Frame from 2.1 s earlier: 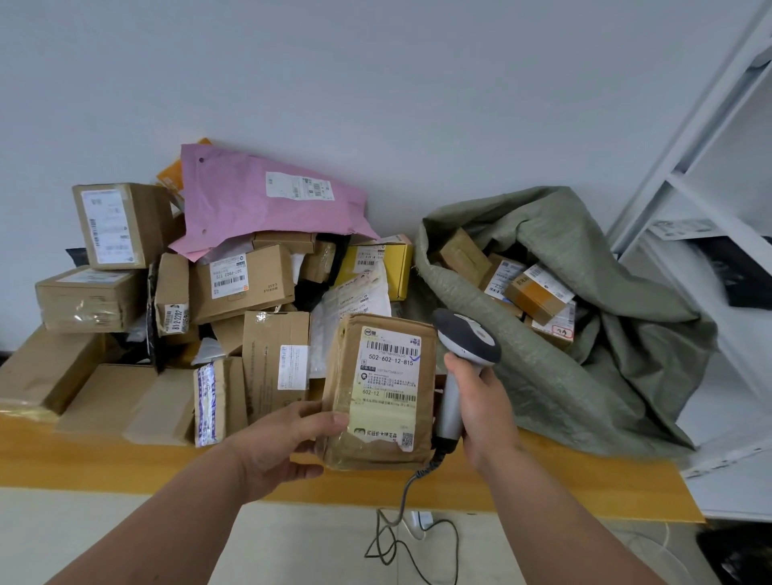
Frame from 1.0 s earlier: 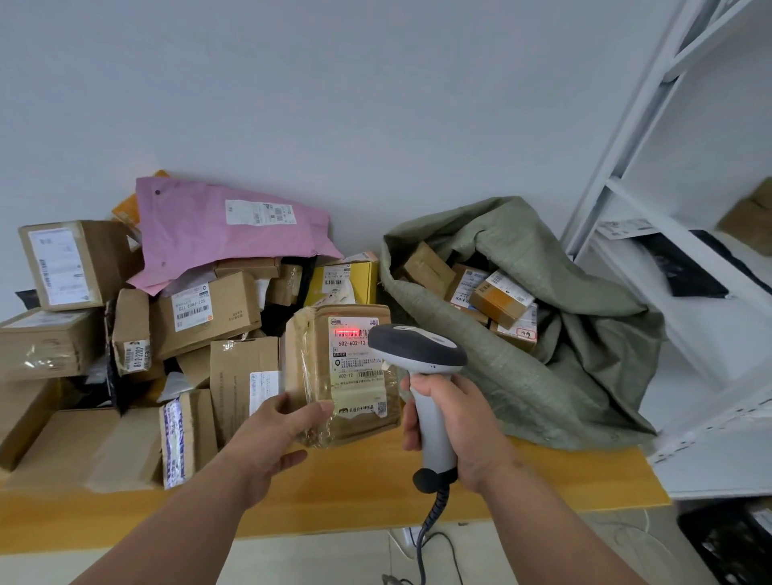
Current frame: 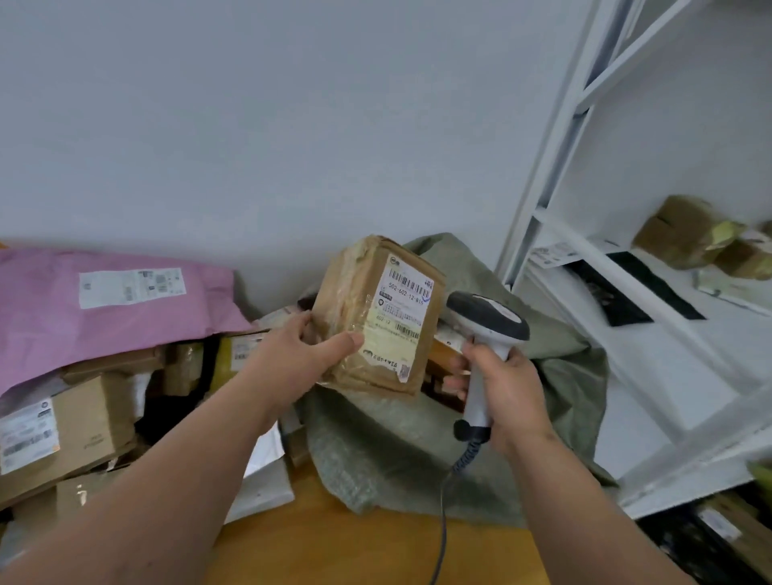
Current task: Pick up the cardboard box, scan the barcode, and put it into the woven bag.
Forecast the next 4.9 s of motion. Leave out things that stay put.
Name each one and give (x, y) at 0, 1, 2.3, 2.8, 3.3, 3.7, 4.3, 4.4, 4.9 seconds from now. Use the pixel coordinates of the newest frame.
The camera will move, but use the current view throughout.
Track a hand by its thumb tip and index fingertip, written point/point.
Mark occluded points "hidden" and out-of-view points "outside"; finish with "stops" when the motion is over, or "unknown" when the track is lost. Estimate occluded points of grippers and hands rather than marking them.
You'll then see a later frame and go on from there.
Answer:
handheld barcode scanner: (485, 340) (477, 197) (375, 319) (203, 479) (149, 533) outside outside (117, 580) (262, 523)
large taped box with white and yellow label: (380, 317) (396, 296) (395, 289) stops
small box with purple printed tape: outside outside outside outside outside outside outside outside (219, 539)
green woven bag: (464, 398) (426, 374) (460, 369) stops
left hand: (367, 331)/(327, 308) (403, 276)/(356, 296) (256, 343)/(245, 331) (16, 535)/(2, 510) outside outside outside outside outside/(166, 553)
right hand: (462, 345)/(464, 341) (462, 202)/(461, 205) (362, 333)/(359, 334) (183, 505)/(187, 496) (125, 572)/(128, 560) outside outside outside (235, 553)/(234, 528)

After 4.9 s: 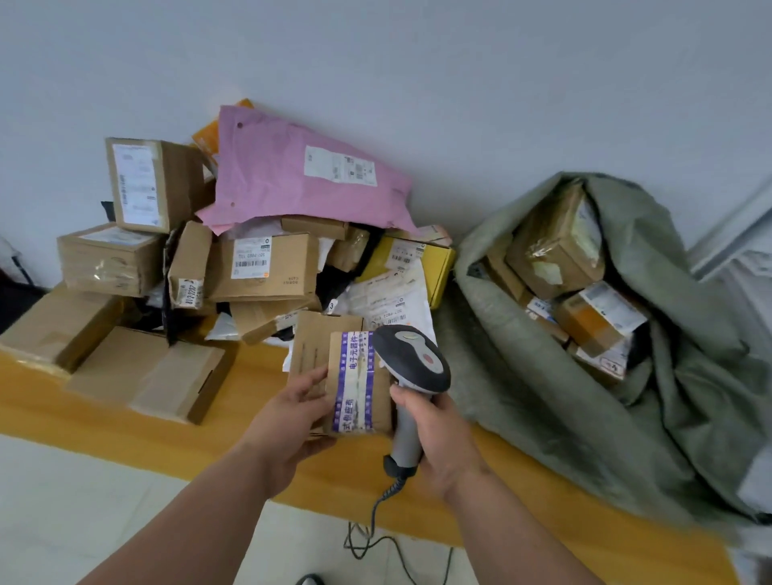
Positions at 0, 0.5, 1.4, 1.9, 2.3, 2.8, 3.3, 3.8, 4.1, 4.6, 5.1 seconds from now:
handheld barcode scanner: (410, 379) (530, 392) (555, 404) (552, 411) (545, 430) (558, 426) (607, 418) (646, 363) (621, 317) (594, 328) (596, 361)
small box with purple printed tape: (359, 382) (460, 402) (482, 401) (449, 372) (433, 342) (444, 340) (486, 337) (552, 287) (547, 291) (515, 348) (515, 348)
left hand: (337, 397)/(335, 368) (466, 400)/(454, 388) (443, 412)/(453, 380) (438, 415)/(425, 371) (431, 389)/(420, 360) (447, 387)/(434, 356) (493, 379)/(485, 354) (562, 311)/(518, 281) (552, 310)/(538, 300) (509, 303)/(497, 311) (470, 349)/(459, 324)
right hand: (387, 389)/(387, 372) (509, 400)/(497, 378) (527, 412)/(523, 389) (526, 416)/(521, 403) (534, 445)/(504, 439) (547, 442)/(521, 440) (585, 426)/(572, 425) (621, 359)/(622, 352) (596, 314)/(602, 303) (571, 323)/(573, 318) (572, 361)/(572, 361)

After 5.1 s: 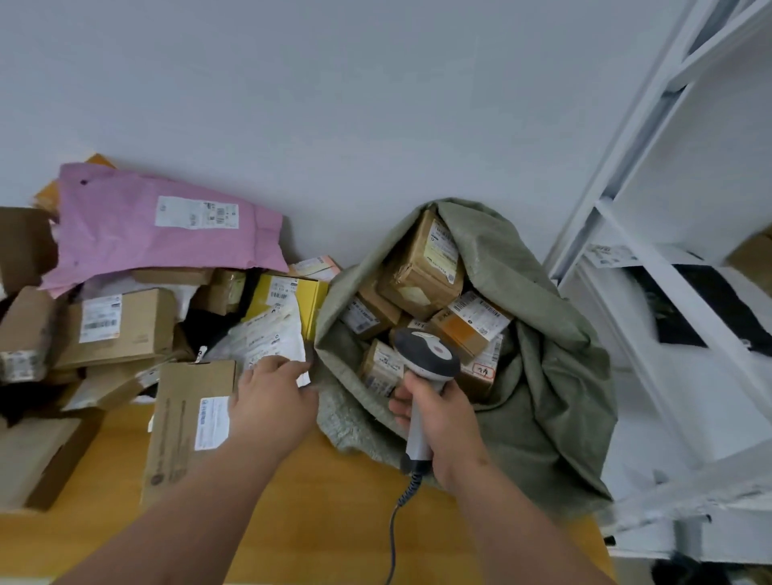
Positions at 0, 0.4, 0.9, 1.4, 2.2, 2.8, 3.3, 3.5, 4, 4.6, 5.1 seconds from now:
handheld barcode scanner: (425, 372) (335, 411) (222, 428) (241, 433) (299, 396) (344, 396) (304, 414) (316, 413) (357, 415) (465, 405) (482, 383)
flat mobile case box: (191, 426) (198, 418) (214, 429) (227, 428) (271, 386) (273, 377) (276, 374) (280, 378) (310, 384) (378, 368) (408, 365)
left hand: (312, 379)/(307, 355) (205, 441)/(176, 420) (156, 464)/(163, 446) (157, 446)/(167, 436) (250, 434)/(212, 381) (204, 425)/(211, 381) (195, 383)/(218, 353) (202, 384)/(225, 355) (241, 390)/(262, 362) (365, 384)/(348, 368) (394, 393)/(395, 370)
right hand: (403, 375)/(405, 375) (313, 421)/(310, 428) (203, 443)/(209, 432) (217, 446)/(228, 429) (237, 421)/(260, 398) (319, 411)/(325, 404) (295, 451)/(295, 431) (308, 452)/(306, 436) (349, 453)/(346, 439) (441, 415)/(448, 406) (460, 381)/(469, 377)

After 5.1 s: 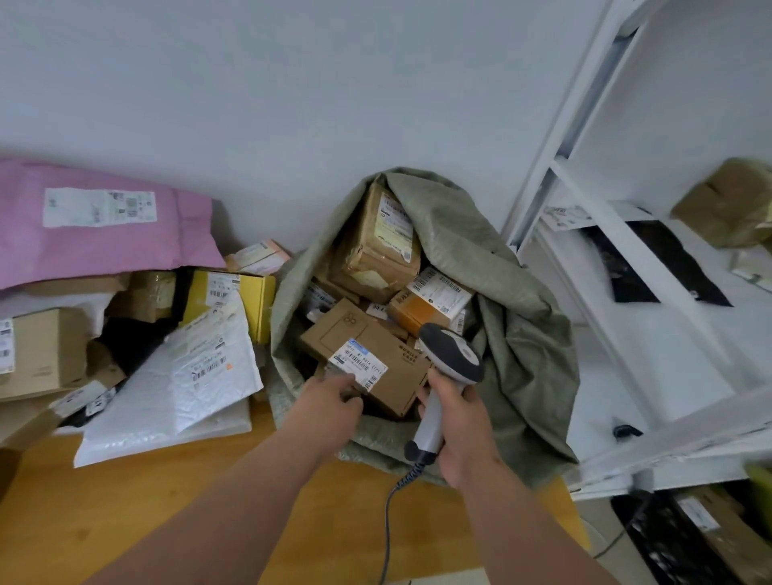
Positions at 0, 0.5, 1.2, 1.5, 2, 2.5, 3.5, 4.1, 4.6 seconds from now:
handheld barcode scanner: (446, 369) (387, 383) (162, 383) (53, 362) (32, 353) (107, 351) (170, 445) (191, 457) (278, 416)
flat brown box with barcode label: (36, 353) (36, 353) (36, 353) (28, 357) (25, 362) (84, 354) (111, 372) (132, 364) (209, 346)
left hand: (354, 390)/(354, 364) (272, 388)/(264, 365) (21, 431)/(12, 418) outside (1, 398)/outside (29, 388)/(47, 385) (79, 434)/(61, 437) (97, 433)/(82, 433) (158, 398)/(156, 386)
right hand: (423, 371)/(432, 363) (366, 396)/(368, 390) (137, 399)/(145, 398) (20, 374)/(44, 365) outside/(23, 360) (71, 370)/(91, 362) (139, 450)/(133, 471) (160, 461)/(151, 484) (246, 415)/(255, 414)

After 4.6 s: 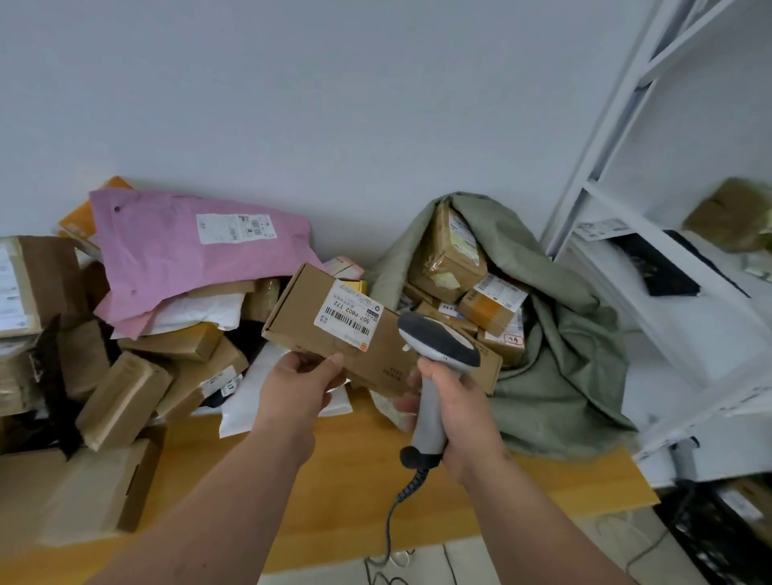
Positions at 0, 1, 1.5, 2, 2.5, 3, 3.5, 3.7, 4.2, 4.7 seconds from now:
handheld barcode scanner: (437, 362) (515, 342) (498, 311) (437, 310) (260, 342) (177, 359) (149, 371) (160, 376) (214, 366) (297, 352)
flat brown box with barcode label: (344, 328) (475, 353) (441, 333) (448, 336) stops
small narrow box with red-marked label: (123, 402) (123, 402) (123, 402) (123, 402) (130, 392) (154, 398) (153, 398) (160, 397) (166, 382) (203, 358)
left hand: (338, 355)/(331, 348) (450, 332)/(424, 304) (439, 331)/(424, 317) (355, 328)/(336, 310) (159, 366)/(132, 355) (135, 402)/(101, 414) (138, 406)/(73, 411) (164, 409)/(112, 412) (163, 391)/(143, 414) (176, 375)/(218, 376)
right hand: (416, 360)/(414, 364) (500, 335)/(507, 342) (487, 312)/(487, 306) (425, 317)/(423, 322) (242, 352)/(245, 356) (156, 369)/(170, 356) (127, 379)/(142, 369) (140, 383)/(150, 374) (188, 373)/(195, 374) (281, 359)/(277, 373)

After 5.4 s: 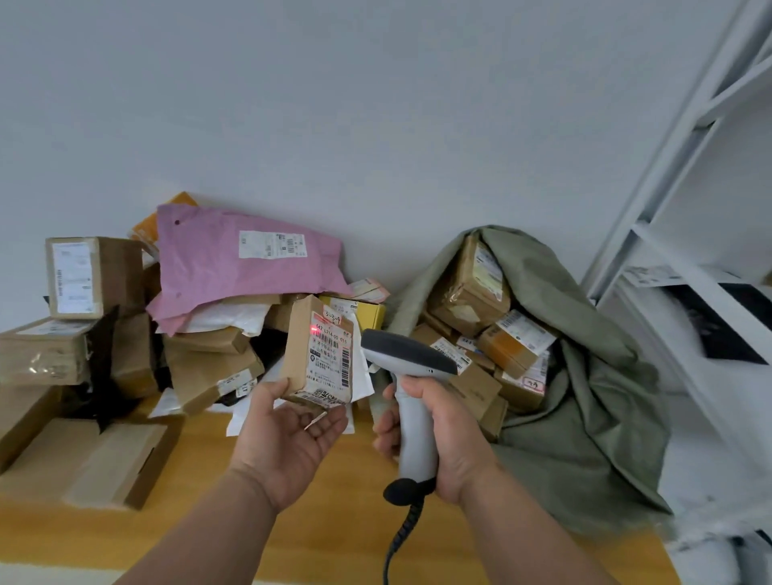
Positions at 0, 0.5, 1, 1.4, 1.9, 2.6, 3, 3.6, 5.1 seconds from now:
handheld barcode scanner: (410, 381) (417, 384) (471, 388) (528, 360) (499, 341) (311, 336) (240, 349) (248, 351) (342, 462)
small narrow box with red-marked label: (318, 353) (334, 347) (399, 345) (473, 349) (454, 352) stops
brown box with label on its edge: (215, 374) (215, 374) (215, 374) (215, 374) (215, 374) (215, 374) (209, 374) (213, 376) (305, 468)
left hand: (289, 380)/(329, 385) (306, 368)/(346, 379) (373, 363)/(397, 376) (465, 372)/(475, 382) (409, 354)/(395, 341) (212, 357)/(202, 349) (167, 384)/(160, 381) (188, 392)/(190, 395) (253, 508)/(250, 461)
right hand: (395, 383)/(382, 400) (400, 386)/(386, 400) (447, 388)/(447, 386) (509, 356)/(509, 354) (484, 340)/(487, 335) (294, 343)/(295, 349) (225, 351)/(232, 350) (229, 354)/(244, 349) (311, 466)/(325, 455)

